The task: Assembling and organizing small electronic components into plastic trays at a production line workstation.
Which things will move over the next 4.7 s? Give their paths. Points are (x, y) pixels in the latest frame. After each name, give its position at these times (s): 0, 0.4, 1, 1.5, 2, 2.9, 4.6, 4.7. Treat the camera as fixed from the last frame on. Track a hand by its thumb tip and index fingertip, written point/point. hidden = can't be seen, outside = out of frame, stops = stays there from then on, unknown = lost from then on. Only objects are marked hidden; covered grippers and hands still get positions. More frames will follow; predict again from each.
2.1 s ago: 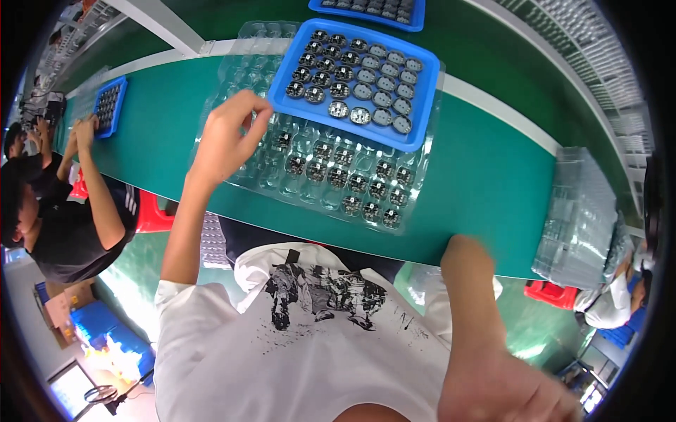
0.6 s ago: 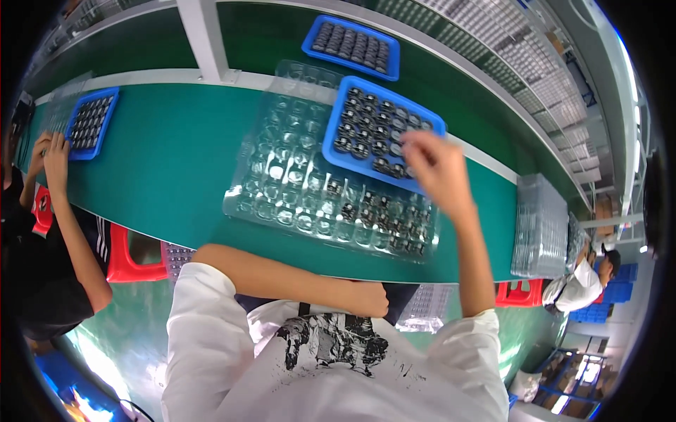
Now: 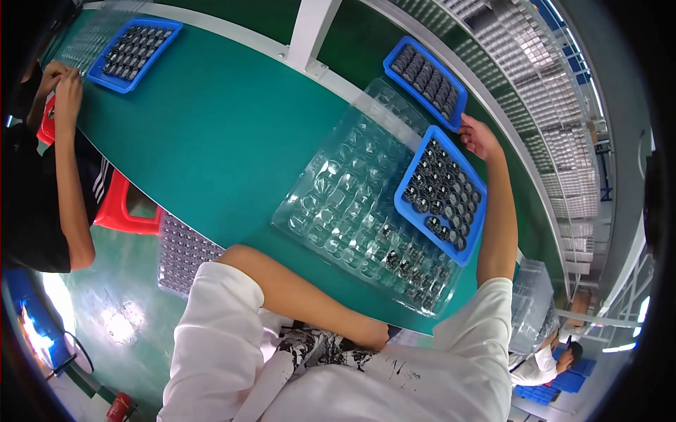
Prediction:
blue tray of grey round parts: (426, 82) (423, 74) (452, 93) (268, 121) (236, 107) (243, 122) stops
small black circuit board: hidden hidden hidden hidden hidden (419, 294) (468, 234) (479, 198)
right hand: (461, 114)/(458, 124) (457, 101)/(462, 109) (505, 126)/(509, 145) (335, 153)/(326, 159) (273, 139)/(269, 147) (411, 302)/(417, 291) (459, 255)/(461, 251) (482, 209)/(484, 206)

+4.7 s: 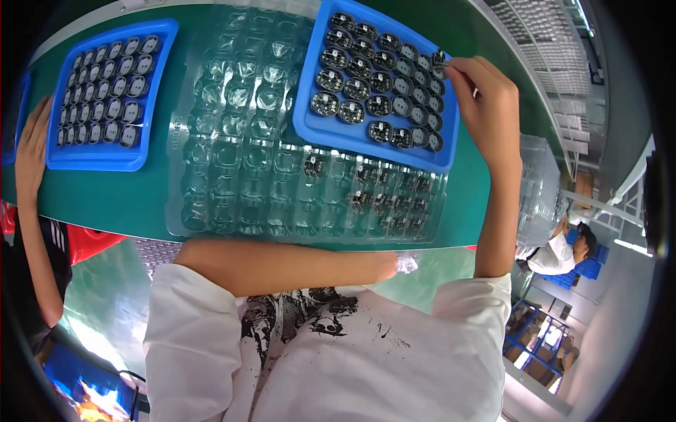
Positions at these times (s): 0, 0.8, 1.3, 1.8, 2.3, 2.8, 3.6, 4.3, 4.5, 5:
small black circuit board: (438, 59) (411, 49) (408, 49) (419, 58) (412, 67) (408, 71) (408, 55) hidden hidden hidden
small black circuit board: hidden hidden hidden hidden hidden hidden (366, 173) (366, 173) (370, 179) (415, 89)
right hand: (447, 73)/(448, 68) (422, 55)/(423, 51) (422, 56)/(418, 48) (431, 63)/(431, 58) (418, 74)/(419, 68) (413, 75)/(414, 68) (418, 57)/(417, 52) (391, 180)/(389, 170) (377, 191)/(376, 182) (426, 97)/(426, 90)

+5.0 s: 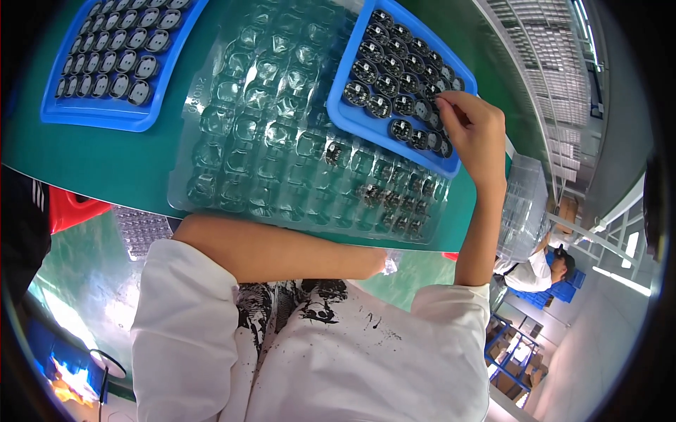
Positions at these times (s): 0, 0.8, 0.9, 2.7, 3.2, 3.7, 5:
small black circuit board: (334, 153) (334, 153) (333, 155) (421, 109) (421, 109) (421, 109) hidden
small black circuit board: hidden hidden hidden hidden (387, 194) (467, 78) (446, 73)
right hand: (443, 103)/(444, 97) (358, 171)/(359, 161) (341, 178)/(345, 171) (437, 135)/(444, 115) (398, 200)/(395, 195) (477, 87)/(477, 83) (450, 77)/(449, 74)

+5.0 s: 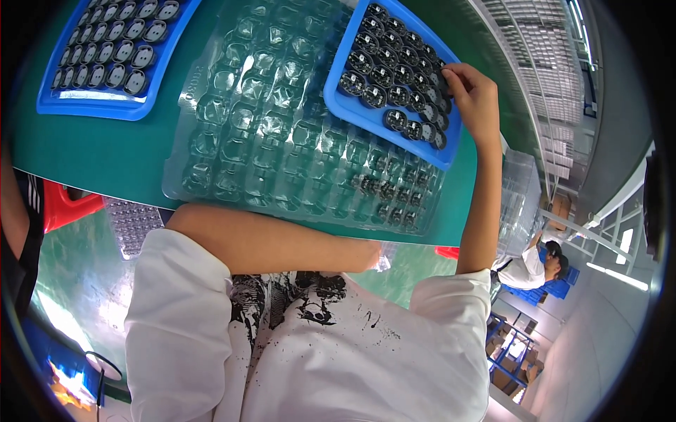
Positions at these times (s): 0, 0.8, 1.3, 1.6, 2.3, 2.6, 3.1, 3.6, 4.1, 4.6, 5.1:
small black circuit board: hidden (400, 179) (451, 80) (450, 78) (446, 84) (445, 84) (443, 84) hidden hidden hidden hidden
small black circuit board: hidden hidden hidden hidden hidden hidden hidden (417, 175) (441, 140) (440, 98) (438, 99)
left hand: (357, 262)/(358, 260) (355, 251)/(357, 249) (355, 248)/(357, 246) (354, 257)/(358, 254) (348, 256)/(360, 251) (353, 257)/(362, 250) (349, 256)/(360, 250) (358, 257)/(362, 252) (352, 251)/(355, 247) stops
right hand: (446, 72)/(445, 69) (407, 185)/(405, 180) (456, 84)/(457, 83) (453, 82)/(455, 79) (451, 85)/(451, 80) (448, 85)/(450, 81) (447, 84)/(449, 81) (420, 181)/(424, 174) (450, 147)/(448, 141) (445, 99)/(446, 96) (446, 102)/(447, 97)

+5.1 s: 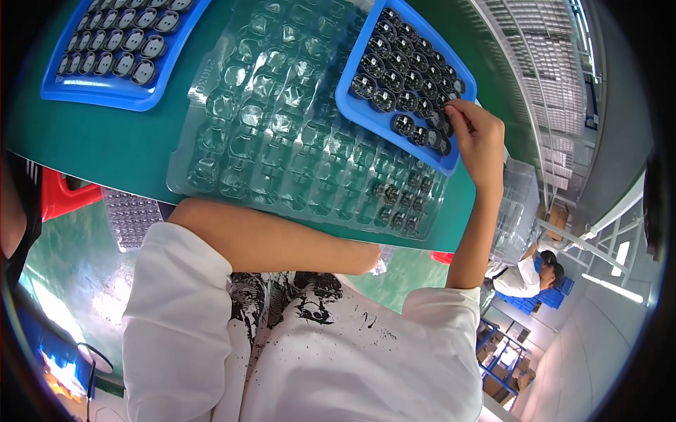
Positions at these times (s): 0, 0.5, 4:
right hand: (451, 109)/(452, 104) (446, 109)/(448, 103) (444, 130)/(446, 124)

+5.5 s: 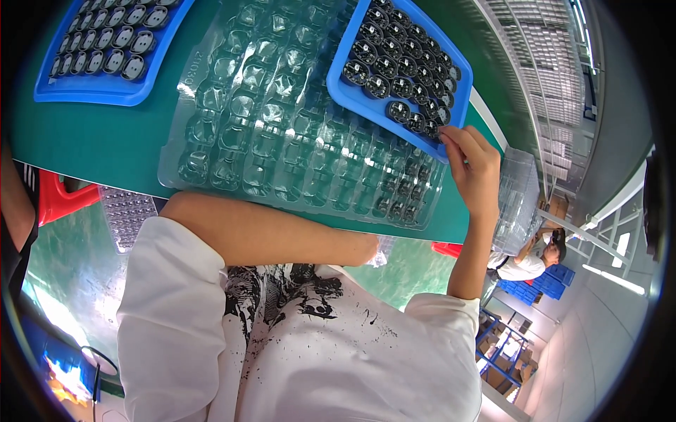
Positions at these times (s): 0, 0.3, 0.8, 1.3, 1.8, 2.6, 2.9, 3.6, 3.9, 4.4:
blue tray of round parts with circuit boards: (400, 65) (400, 65) (400, 65) (400, 65) (399, 70) (305, 54) stops
small black circuit board: (434, 130) (430, 129) (431, 128) (433, 131) (356, 120) stops
small black circuit board: hidden hidden hidden hidden hidden hidden (426, 176) (404, 42) (394, 36) (393, 36)
left hand: (348, 251)/(353, 248) (348, 250)/(351, 247) (354, 250)/(350, 248) (350, 250)/(349, 247) (349, 248)/(346, 246) (344, 249)/(341, 248) (341, 252)/(338, 249) (355, 256)/(353, 254) stops
right hand: (446, 138)/(445, 128) (442, 141)/(440, 132) (444, 137)/(438, 130) (438, 140)/(438, 129) (458, 115)/(457, 108) (436, 140)/(434, 132) (431, 186)/(432, 177) (422, 54)/(422, 48) (414, 46)/(412, 38) (419, 46)/(411, 35)

